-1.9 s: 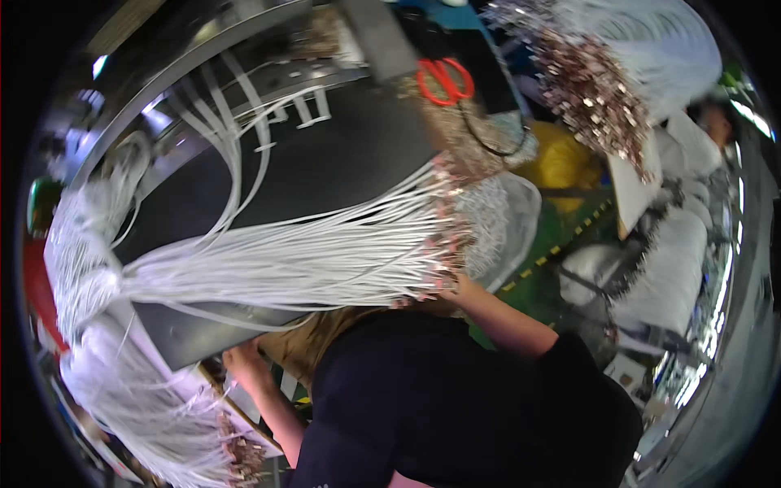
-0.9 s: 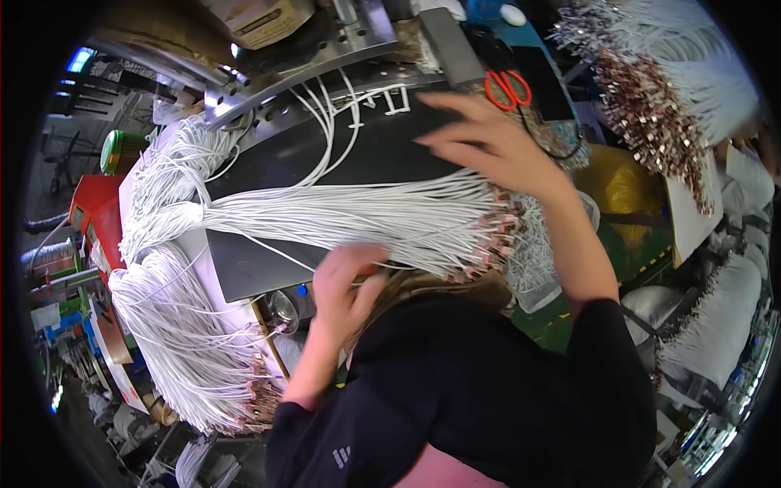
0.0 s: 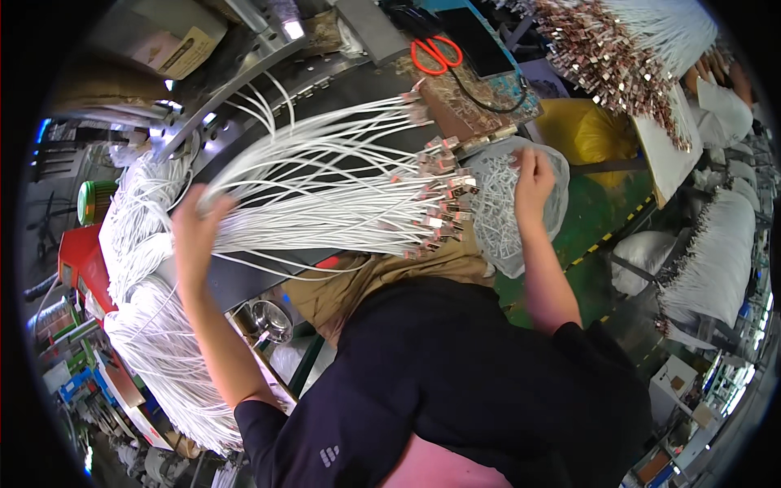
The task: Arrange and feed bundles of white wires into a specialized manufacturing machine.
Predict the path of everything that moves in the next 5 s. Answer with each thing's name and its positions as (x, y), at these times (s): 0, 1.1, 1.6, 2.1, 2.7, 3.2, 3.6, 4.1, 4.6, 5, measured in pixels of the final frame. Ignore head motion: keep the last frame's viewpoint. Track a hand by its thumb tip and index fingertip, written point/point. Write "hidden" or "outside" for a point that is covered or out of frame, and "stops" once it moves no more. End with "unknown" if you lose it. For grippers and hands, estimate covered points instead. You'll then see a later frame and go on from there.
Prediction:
metal connector jig bar: (323, 83) (323, 83) (323, 83) (323, 83) (312, 99) (318, 107) (323, 90) (331, 108) (328, 102) (336, 95)
set of four white USB cables: (311, 126) (241, 121) (343, 233) (308, 186) (321, 172) (324, 178) (321, 173) (331, 167) stops
left hand: (225, 196)/(219, 195) (212, 154)/(211, 162) (357, 193)/(378, 211) (309, 122)/(328, 121) (318, 122)/(329, 130) (337, 130)/(346, 144) (315, 129)/(331, 131) (336, 118)/(342, 129) (325, 113)/(333, 124) (319, 136)/(331, 147)
right hand: (524, 151)/(516, 149) (360, 115)/(345, 89) (351, 157)/(333, 143) (345, 133)/(341, 126) (347, 107)/(335, 106) (348, 98)/(336, 104) (351, 99)/(344, 96) (348, 114)/(342, 105) (344, 119)/(342, 104) (349, 114)/(355, 99)

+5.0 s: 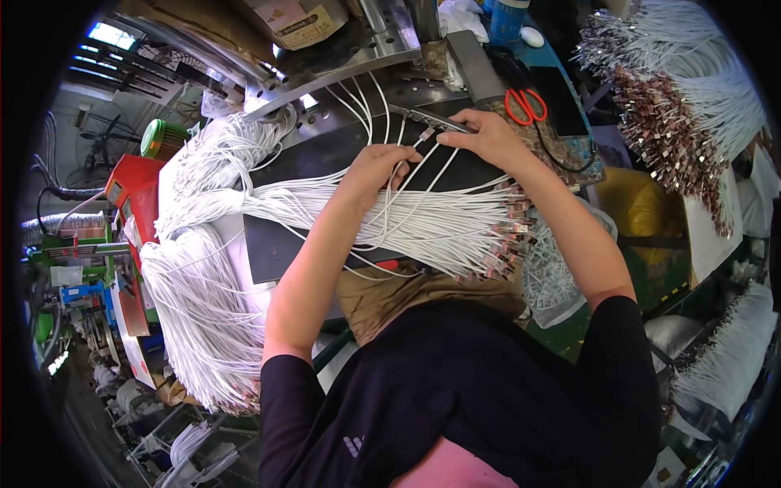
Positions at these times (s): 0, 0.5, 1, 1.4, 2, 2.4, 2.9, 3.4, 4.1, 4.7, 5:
metal connector jig bar: (433, 120) (432, 120) (429, 128) (428, 127) (433, 125) (432, 130) (427, 148) (438, 151) (422, 149) (385, 114) hidden
set of four white USB cables: (369, 112) (369, 112) (369, 112) (369, 112) (369, 112) (369, 112) (369, 112) (353, 125) hidden hidden hidden
set of four white USB cables: (409, 181) (411, 179) (415, 187) (417, 185) (418, 186) (420, 190) (428, 204) (431, 201) (434, 192) (401, 166) (360, 89)
left hand: (411, 151)/(419, 163) (391, 131)/(402, 138) (406, 151)/(414, 162) (405, 146)/(408, 160) (410, 151)/(408, 163) (411, 153)/(409, 166) (393, 137)/(377, 139) (359, 93)/(351, 100) (404, 219)/(403, 202) (414, 196)/(402, 193) (373, 110)/(363, 119)
right hand: (442, 139)/(448, 128) (444, 138)/(450, 128) (444, 152)/(448, 137) (446, 151)/(449, 136) (448, 152)/(449, 138) (449, 157)/(451, 141) (451, 140)/(449, 122) (375, 32)/(380, 22) (454, 136)/(444, 109) (423, 105)/(417, 91) (375, 23)/(383, 19)

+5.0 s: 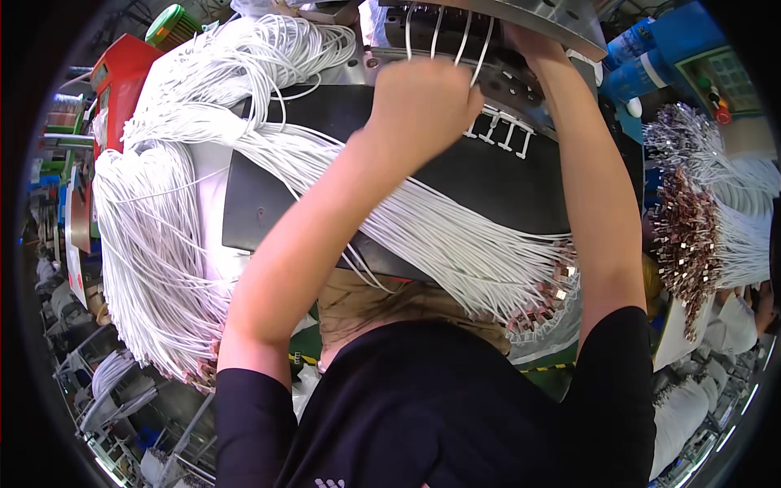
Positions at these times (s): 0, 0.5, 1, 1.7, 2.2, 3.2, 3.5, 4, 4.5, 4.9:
set of four white USB cables: (445, 55) (441, 68) (441, 83) (443, 103) stops
clear bag of white plastic scraps: (552, 335) (552, 335) (552, 335) (552, 335) (552, 335) (552, 335) (552, 335) (552, 335) (561, 308) (567, 303)
left hand: (469, 93)/(449, 96) (473, 67)/(451, 72) (432, 44)/(428, 13) (328, 312)/(340, 331) (299, 259)/(305, 254) (392, 293)/(388, 266) (472, 214)/(482, 175) (526, 343)/(546, 320) (515, 268)/(499, 268) (520, 262)/(504, 265)
right hand: outside outside (438, 49)/(452, 13) (639, 252)/(625, 250) (485, 310)/(486, 300) (598, 255)/(580, 257) (509, 162)/(503, 144) (528, 290)/(529, 285) (485, 274)/(495, 260) (491, 267)/(502, 257)

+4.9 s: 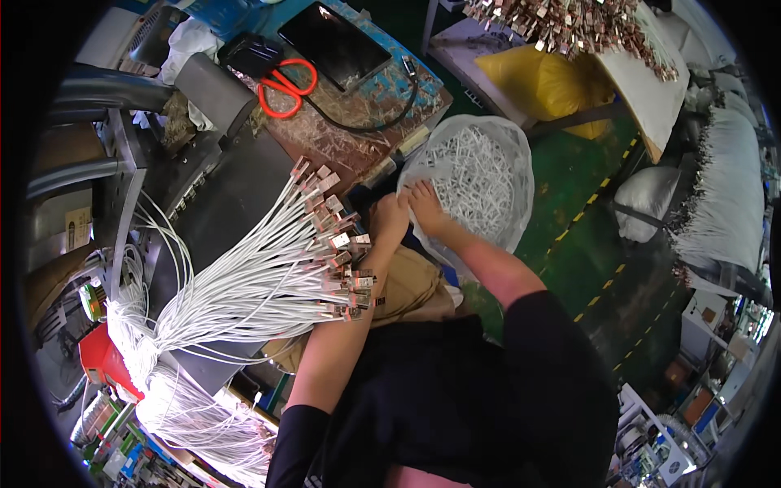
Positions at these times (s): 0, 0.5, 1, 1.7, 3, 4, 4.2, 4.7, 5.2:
clear bag of white plastic scraps: (470, 189) (474, 188) (473, 188) (475, 189) (493, 171) (479, 180) (476, 208) stops
left hand: (407, 191)/(402, 204) (410, 199)/(403, 212) (407, 185)/(402, 202) (410, 182)/(397, 197) (426, 189)/(418, 198) (462, 233)/(460, 209) (466, 347)/(474, 324) (204, 287)/(200, 279) (193, 278)/(193, 274)
right hand: (408, 209)/(408, 191) (440, 189)/(449, 158) (426, 201)/(426, 174) (421, 206)/(426, 178) unknown

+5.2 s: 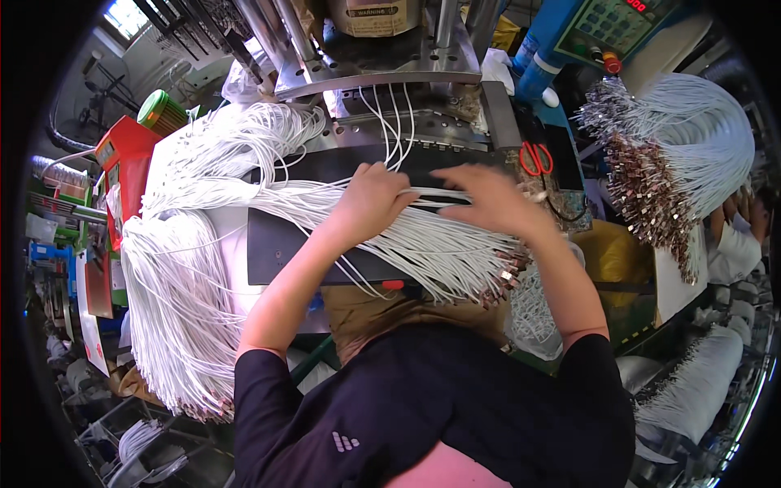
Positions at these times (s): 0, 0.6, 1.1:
set of four white USB cables: (425, 195) (447, 212) (405, 191)
left hand: (407, 189)/(397, 186) (447, 217)/(455, 229) (418, 150)/(429, 159)
right hand: (463, 188)/(450, 168) (472, 166)/(465, 146) (463, 168)/(454, 141)

